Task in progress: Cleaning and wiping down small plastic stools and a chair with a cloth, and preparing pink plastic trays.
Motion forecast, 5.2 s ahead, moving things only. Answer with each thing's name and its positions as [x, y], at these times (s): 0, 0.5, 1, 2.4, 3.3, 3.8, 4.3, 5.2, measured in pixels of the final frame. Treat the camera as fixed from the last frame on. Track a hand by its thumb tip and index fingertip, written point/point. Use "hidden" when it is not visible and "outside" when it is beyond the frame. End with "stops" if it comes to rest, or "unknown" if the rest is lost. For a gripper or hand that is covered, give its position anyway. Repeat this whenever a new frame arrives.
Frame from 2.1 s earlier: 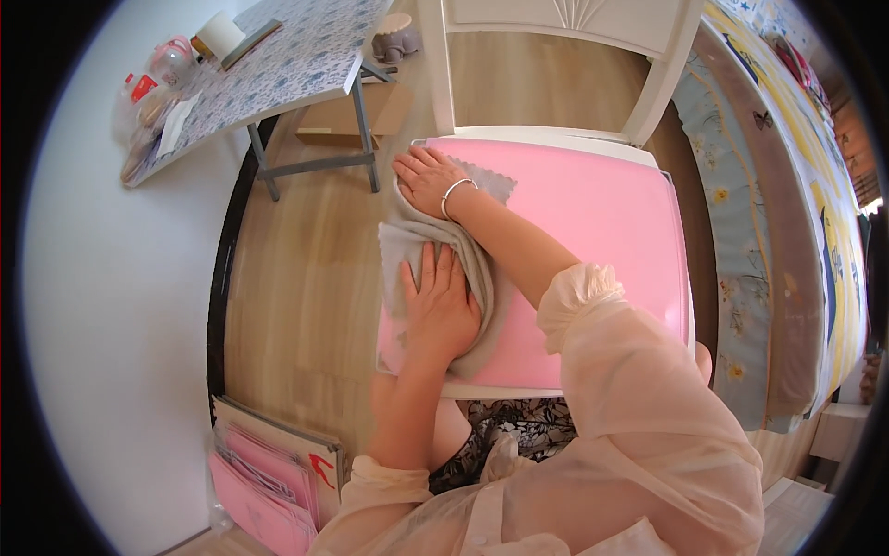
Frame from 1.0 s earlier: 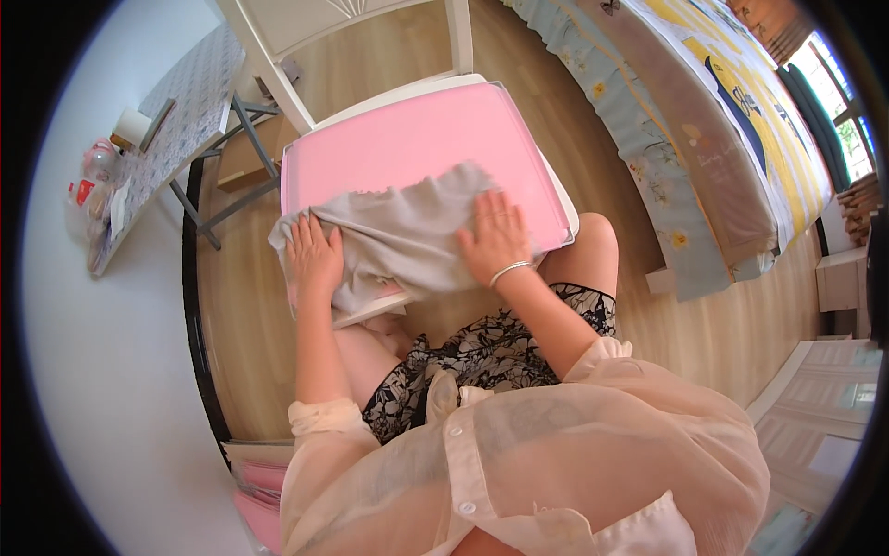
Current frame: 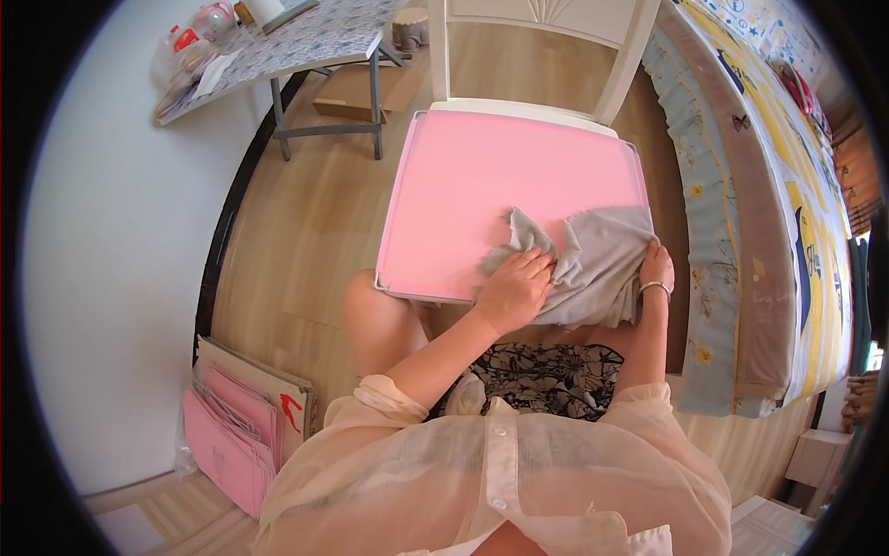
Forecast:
gray cleaning cloth: [583, 261] [610, 287] [609, 303] [581, 301] [540, 325] [555, 321] [559, 310] [501, 330]
pink plastic tray panel: [514, 208] [547, 200] [575, 165] [552, 188] [502, 222] [496, 221] [499, 220] [473, 231]
left hand: [551, 287]/[554, 266] [560, 313]/[563, 297] [542, 306]/[560, 308] [495, 332]/[495, 314] [461, 347]/[458, 339] [484, 342]/[471, 343] [466, 330]/[483, 337] [415, 343]/[438, 346]
right hand: [653, 241]/[654, 255] [679, 273]/[666, 267] [673, 301]/[659, 289] [676, 261]/[661, 257] [614, 296]/[616, 308] [621, 262]/[644, 255] [580, 299]/[585, 307] [531, 320]/[525, 314]

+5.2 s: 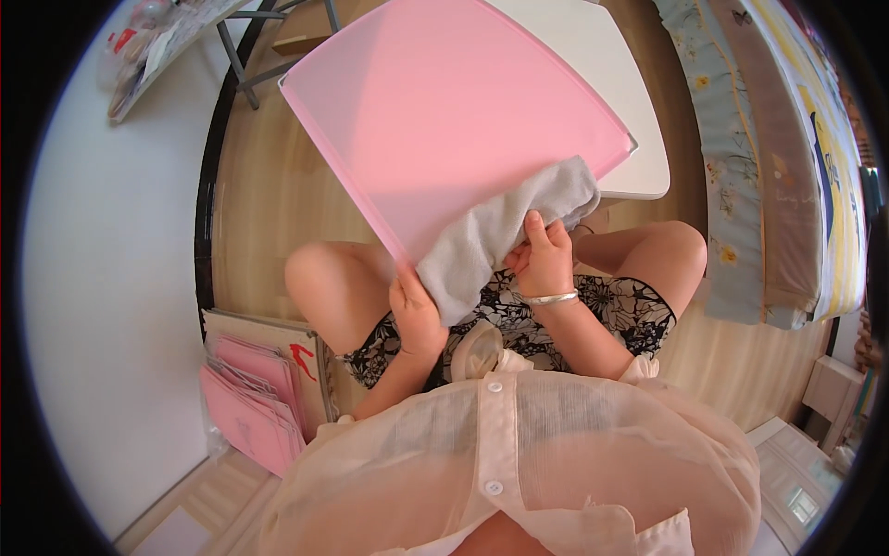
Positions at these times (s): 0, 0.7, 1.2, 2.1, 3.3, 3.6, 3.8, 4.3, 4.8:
gray cleaning cloth: [497, 229] [475, 213] [493, 218] [522, 228] [492, 241] [463, 238] [463, 248] [440, 226] [495, 223]
pink plastic tray panel: [451, 128] [458, 116] [475, 118] [447, 126] [437, 135] [444, 137] [445, 139] [434, 151] [415, 152]
left hand: [398, 259]/[428, 259] [336, 260]/[357, 238] [372, 265]/[394, 248] [413, 229]/[427, 231] [408, 264]/[421, 264] [392, 278]/[411, 264] [389, 284]/[406, 270] [356, 258]/[376, 242] [391, 232]/[403, 219]
right hand: [531, 213]/[524, 208] [519, 200]/[518, 198] [535, 196]/[537, 194] [543, 235]/[541, 235] [513, 202]/[502, 230] [477, 214]/[469, 247] [479, 218]/[468, 249] [449, 219]/[437, 233] [516, 213]/[502, 225]

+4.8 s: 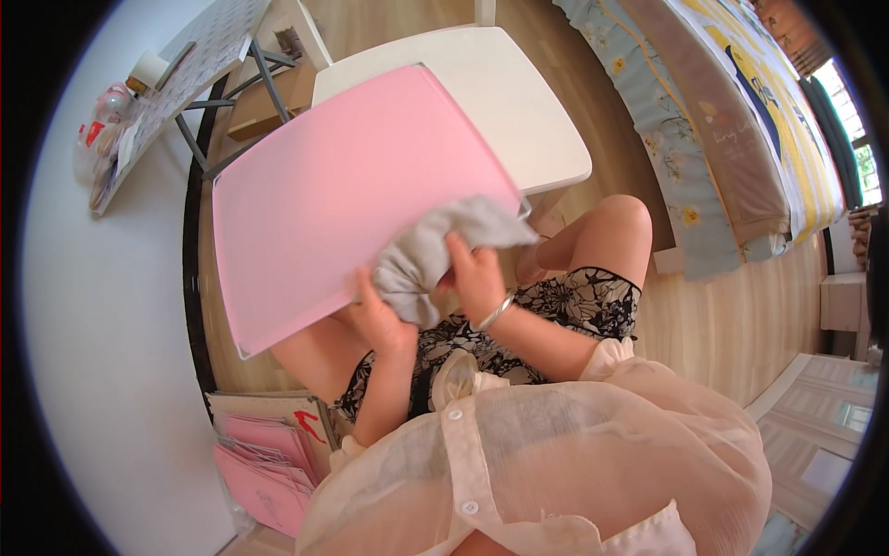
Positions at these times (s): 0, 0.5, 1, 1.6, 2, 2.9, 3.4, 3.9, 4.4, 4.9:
gray cleaning cloth: [438, 247] [459, 252] [463, 267] [434, 277] [435, 283] [589, 217] [658, 119] [637, 186] [586, 189] [417, 183]
pink plastic tray panel: [354, 202] [329, 210] [375, 207] [372, 196] [366, 199] [436, 160] [413, 72] [449, 135] [432, 127] [432, 127]
left hand: [350, 275]/[360, 264] [396, 266]/[403, 253] [412, 323]/[419, 307] [358, 324]/[377, 304] [386, 319]/[405, 301] [495, 309]/[515, 330] [575, 163]/[605, 194] [606, 249]/[617, 261] [491, 195]/[478, 200] [294, 209]/[291, 201]
right hand: [452, 232]/[444, 247] [467, 239]/[468, 260] [493, 205]/[486, 234] [473, 224]/[462, 247] [445, 258]/[434, 278] [623, 163]/[626, 142] [642, 130]/[658, 101] [625, 181]/[627, 157] [670, 166]/[658, 166] [571, 133]/[557, 121]

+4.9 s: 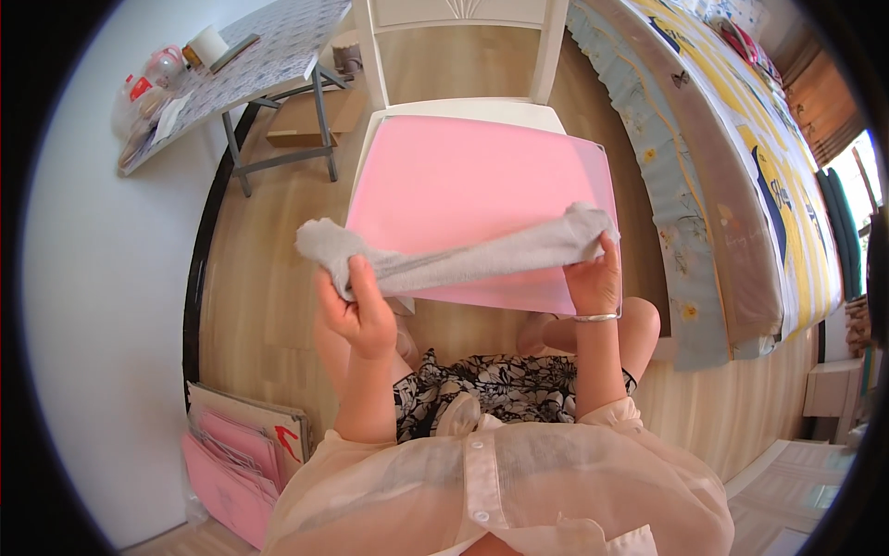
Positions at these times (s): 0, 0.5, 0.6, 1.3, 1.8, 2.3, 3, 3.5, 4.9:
gray cleaning cloth: [465, 259] [472, 289] [470, 253] [441, 197] [440, 187] [396, 198] [444, 187] [460, 201] [513, 225]
pink plastic tray panel: [483, 206] [483, 206] [483, 206] [489, 209] [495, 209] [500, 214] [500, 214] [500, 227] [496, 229]
left hand: [352, 259]/[349, 249] [301, 260]/[309, 251] [339, 204]/[348, 212] [447, 216]/[426, 184] [409, 219]/[377, 194] [412, 224]/[383, 208] [415, 219]/[382, 194] [458, 192]/[446, 168] [466, 206]/[449, 173]
right hand: [605, 233]/[593, 217] [641, 258]/[627, 263] [646, 242]/[631, 249] [454, 184]/[447, 165] [464, 135]/[484, 119] [380, 151]/[379, 139] [473, 145]/[480, 130] [475, 231]/[480, 205] [569, 259]/[597, 241]

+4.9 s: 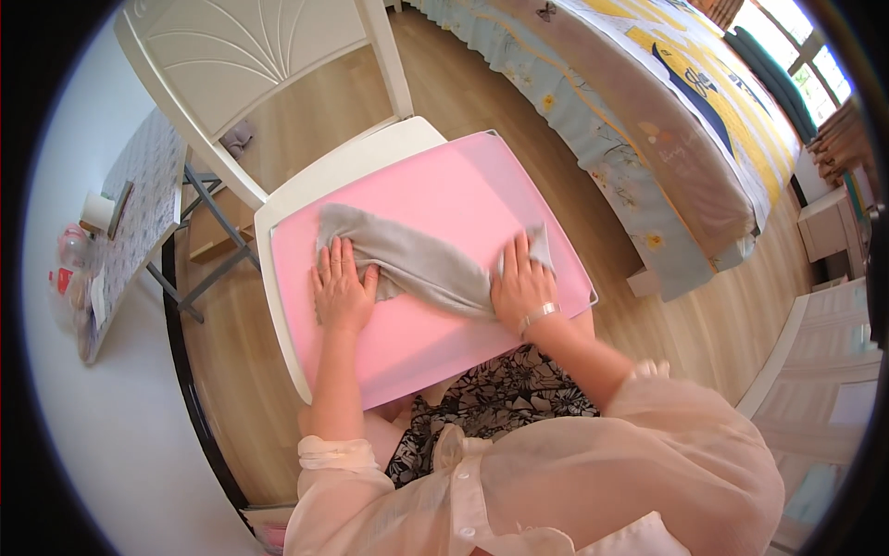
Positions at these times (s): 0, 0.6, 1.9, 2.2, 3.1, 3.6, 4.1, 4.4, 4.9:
gray cleaning cloth: [424, 264] [390, 299] [416, 341] [424, 331] [496, 275] [445, 309] [383, 334] [384, 329] [352, 339]
left hand: [372, 268]/[342, 243] [349, 296]/[330, 267] [328, 360]/[307, 337] [350, 358]/[326, 334] [517, 332]/[485, 289] [398, 357]/[375, 338] [321, 404]/[305, 387] [361, 358]/[334, 335] [331, 380]/[298, 372]
right hand: [494, 270]/[515, 236] [449, 307]/[451, 273] [508, 311]/[521, 274] [517, 275]/[535, 245] [551, 224]/[556, 219] [557, 221]/[551, 205] [501, 246]/[495, 216] [403, 278]/[425, 239] [366, 281]/[381, 247]

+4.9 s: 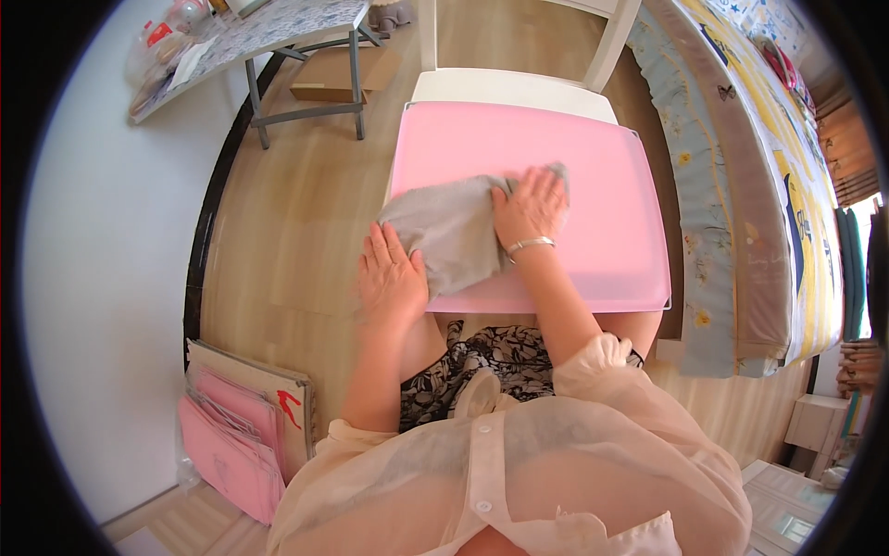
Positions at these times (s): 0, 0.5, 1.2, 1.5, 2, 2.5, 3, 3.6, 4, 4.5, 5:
gray cleaning cloth: [458, 229] [465, 253] [514, 280] [519, 272] [590, 202] [689, 128] [696, 108] [676, 134] [795, 61] hidden hidden
pink plastic tray panel: [528, 206] [528, 206] [558, 220] [572, 222] [610, 223] [606, 153] [578, 137] [572, 113] [717, 91] [702, 65] [620, 39]
left hand: [414, 252]/[383, 227] [419, 255]/[397, 227] [481, 307]/[486, 273] [484, 292]/[498, 268] [541, 195]/[552, 184] [601, 76]/[609, 55] [689, 76]/[653, 52] [737, 128]/[721, 94] unknown
right hand: [501, 190]/[531, 173] [527, 233]/[528, 202] [554, 308]/[551, 282] [562, 302]/[556, 279] [632, 210]/[647, 197] [741, 152]/[763, 156] [713, 131]/[705, 133] [656, 124]/[656, 116] [754, 120]/[750, 119] unknown

